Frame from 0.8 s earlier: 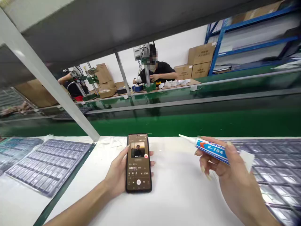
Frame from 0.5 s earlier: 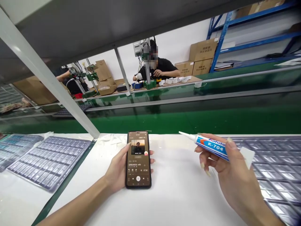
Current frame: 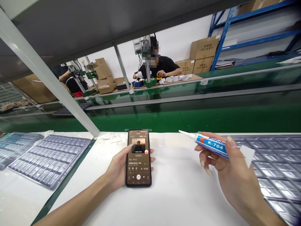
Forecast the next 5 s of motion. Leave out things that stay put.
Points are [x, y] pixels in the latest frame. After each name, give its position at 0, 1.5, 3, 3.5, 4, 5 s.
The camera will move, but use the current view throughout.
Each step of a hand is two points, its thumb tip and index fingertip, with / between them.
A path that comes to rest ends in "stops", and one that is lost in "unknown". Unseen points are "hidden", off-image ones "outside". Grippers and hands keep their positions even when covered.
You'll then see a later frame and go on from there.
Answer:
black smartphone: [138, 158] [28, 70] hidden hidden outside [139, 154]
left hand: [135, 144]/[148, 146] outside/[35, 36] unknown

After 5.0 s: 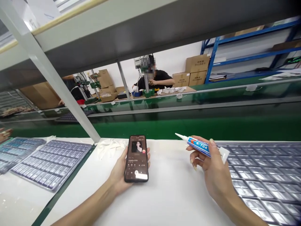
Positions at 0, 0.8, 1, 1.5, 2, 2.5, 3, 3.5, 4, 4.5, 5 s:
black smartphone: [137, 159] [158, 184] [157, 182] [156, 182] [155, 179] stops
left hand: [132, 145]/[146, 146] [148, 160]/[175, 182] [150, 163]/[174, 182] [153, 178]/[171, 182] [146, 161]/[171, 176] [146, 162]/[171, 176] [146, 161]/[170, 174] [149, 167]/[170, 177] [155, 196]/[171, 181] [149, 166]/[170, 176] [149, 166]/[170, 178]

